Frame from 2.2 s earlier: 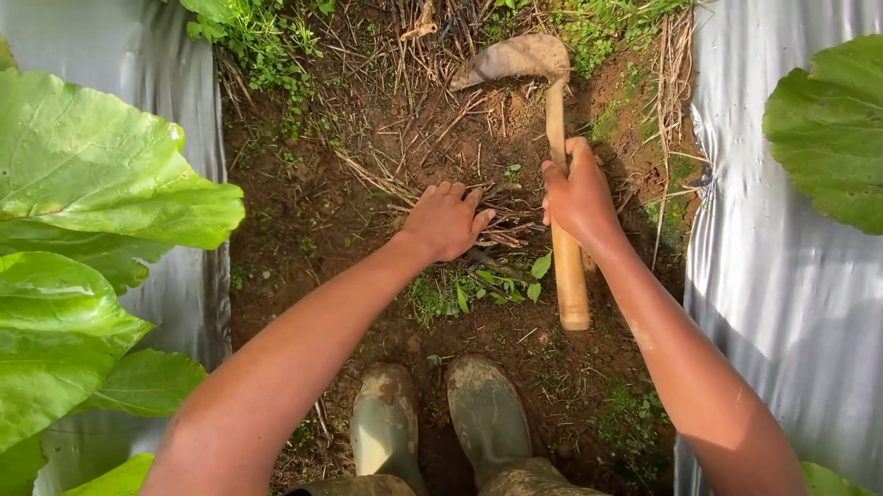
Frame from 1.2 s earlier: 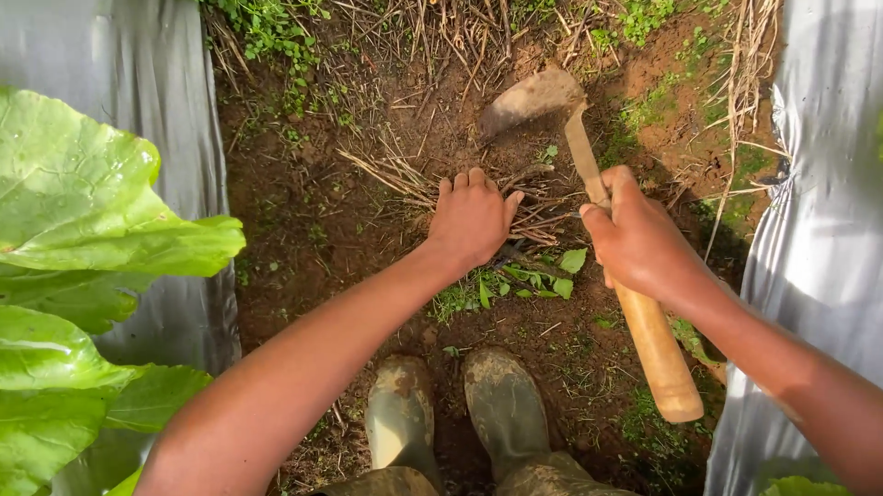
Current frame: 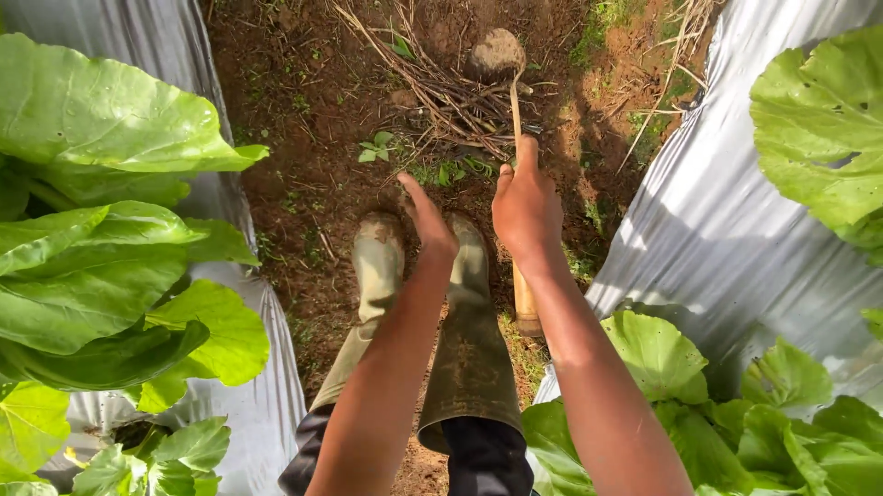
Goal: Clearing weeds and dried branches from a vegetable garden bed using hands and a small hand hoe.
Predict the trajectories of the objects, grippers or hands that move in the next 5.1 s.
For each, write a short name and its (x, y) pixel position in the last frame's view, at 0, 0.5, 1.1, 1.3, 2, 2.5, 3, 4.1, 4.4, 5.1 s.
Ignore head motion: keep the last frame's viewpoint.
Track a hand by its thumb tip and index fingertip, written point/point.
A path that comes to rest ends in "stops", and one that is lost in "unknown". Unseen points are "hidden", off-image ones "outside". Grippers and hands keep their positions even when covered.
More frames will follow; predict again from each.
small hand hoe with wooden handle: (520, 149) (520, 154) (468, 206) (431, 254) (462, 314) (447, 249) (452, 243) (451, 246) (454, 255) outside
bundle of dried twigs and weeds: (448, 103) (462, 100) (396, 129) (350, 165) (406, 207) (442, 148) (428, 135) (446, 138) (427, 131) hidden
left hand: (398, 174)/(407, 205) (425, 101)/(411, 139) (364, 119)/(345, 144) (321, 157)/(300, 186) (395, 191)/(333, 192) (466, 167)/(386, 122) (438, 164)/(385, 121) (458, 157)/(391, 120) (444, 150)/(367, 132) outside/(314, 332)
right hand: (510, 169)/(519, 149) (514, 174)/(514, 149) (458, 232)/(465, 197) (418, 274)/(431, 235) (445, 332)/(461, 296) (437, 251)/(462, 226) (440, 251)/(463, 227) (436, 250)/(464, 228) (437, 272)/(452, 239) outside

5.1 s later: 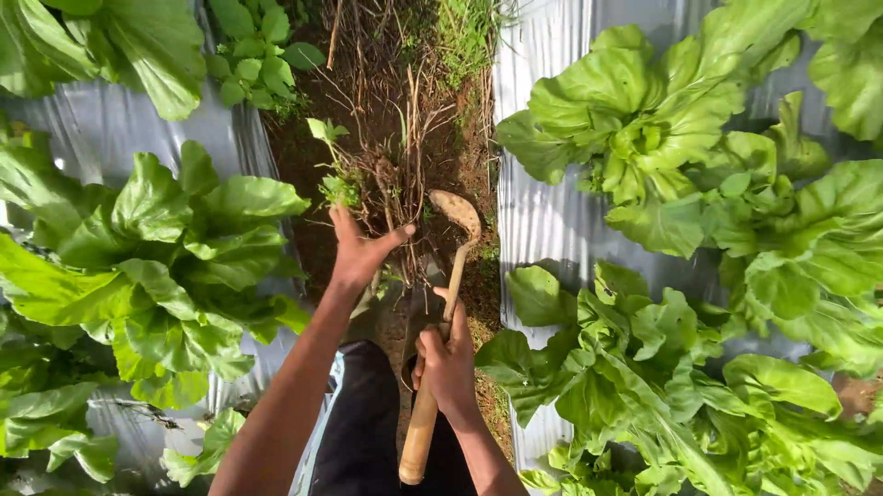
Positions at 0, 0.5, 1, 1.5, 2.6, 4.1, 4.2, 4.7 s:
small hand hoe with wooden handle: (448, 310) outside outside outside outside outside outside outside
bundle of dried twigs and weeds: (386, 179) (462, 299) outside outside outside outside outside outside
left hand: (409, 228)/(333, 198) (492, 406)/(350, 250) outside outside outside outside outside outside
right hand: (427, 333)/(429, 290) outside outside outside outside outside outside outside

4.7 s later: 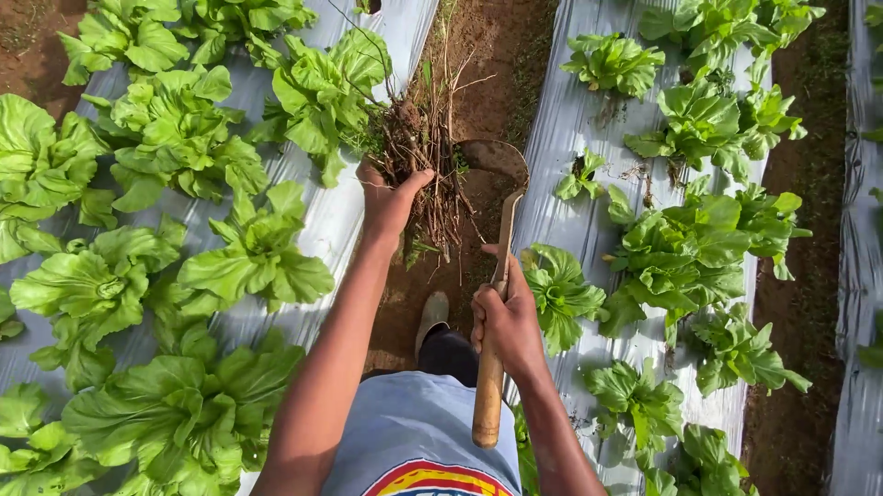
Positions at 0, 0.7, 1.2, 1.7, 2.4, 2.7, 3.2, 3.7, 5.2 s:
small hand hoe with wooden handle: (499, 276) (579, 6) outside outside outside outside outside outside outside
bundle of dried twigs and weeds: (418, 149) outside outside outside outside outside outside outside outside
left hand: (431, 178)/(369, 162) outside outside outside outside outside outside outside outside
right hand: (482, 296)/(483, 250) (564, 24)/outside outside outside outside outside outside outside outside

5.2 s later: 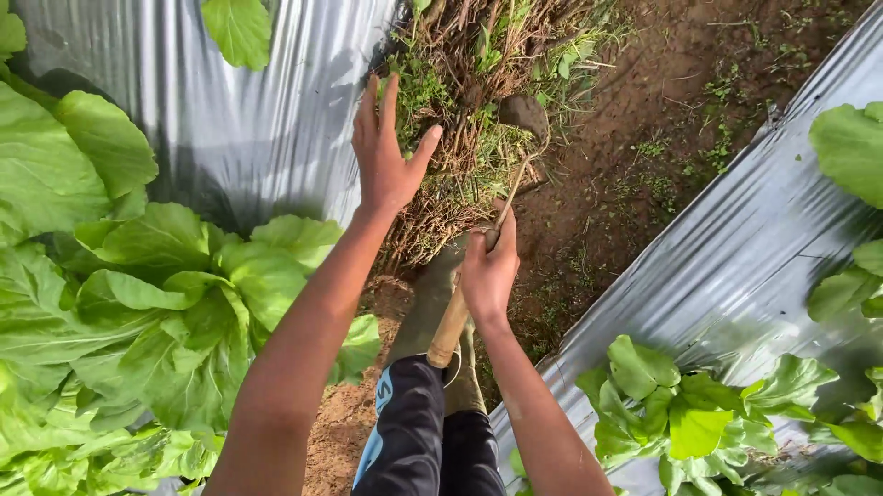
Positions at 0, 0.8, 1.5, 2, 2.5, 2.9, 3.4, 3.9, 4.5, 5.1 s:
small hand hoe with wooden handle: (494, 231) (517, 279) (608, 474) outside outside outside outside outside outside outside
left hand: (438, 125)/(394, 75) (402, 150)/(375, 119) outside outside outside outside outside outside outside outside
right hand: (478, 235)/(494, 200) (506, 285)/(502, 261) (601, 474)/(598, 440) outside outside outside outside outside outside outside

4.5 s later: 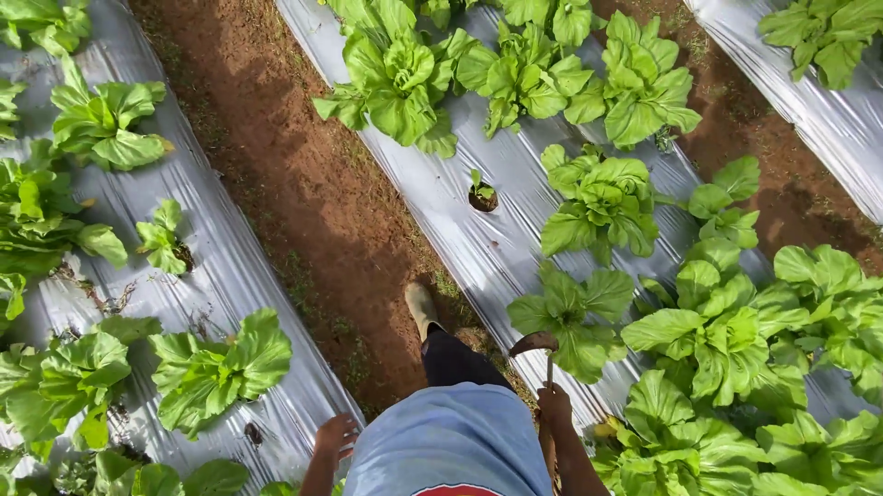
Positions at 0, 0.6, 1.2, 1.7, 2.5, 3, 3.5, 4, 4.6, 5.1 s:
small hand hoe with wooden handle: (548, 393) (501, 263) (424, 177) (375, 91) outside outside outside outside outside outside
left hand: (348, 410)/(353, 416) (293, 275)/(300, 279) (217, 220)/(230, 230) (174, 94)/(187, 103) (120, 1)/(133, 20) outside outside outside outside outside
right hand: (542, 389)/(541, 384) (494, 259)/(491, 258) (419, 179)/(419, 175) (367, 87)/(373, 98) outside outside outside outside outside outside

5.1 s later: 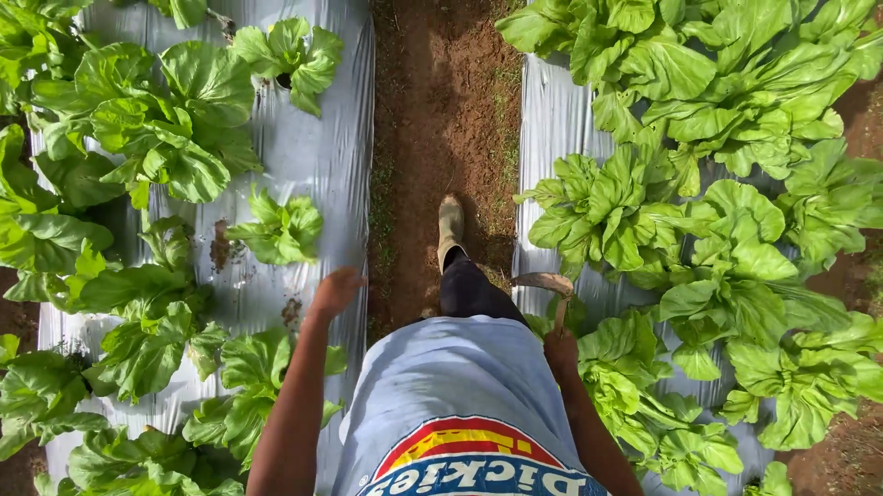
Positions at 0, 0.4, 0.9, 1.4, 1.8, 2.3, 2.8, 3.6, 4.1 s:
small hand hoe with wooden handle: (559, 331) (580, 191) (561, 90) outside outside outside outside outside outside
left hand: (360, 277)/(353, 267) (355, 203)/(358, 212) (331, 50)/(334, 67) outside outside outside outside outside outside
right hand: (554, 333)/(558, 331) (572, 190)/(575, 194) (552, 93)/(558, 100) outside outside outside outside outside outside

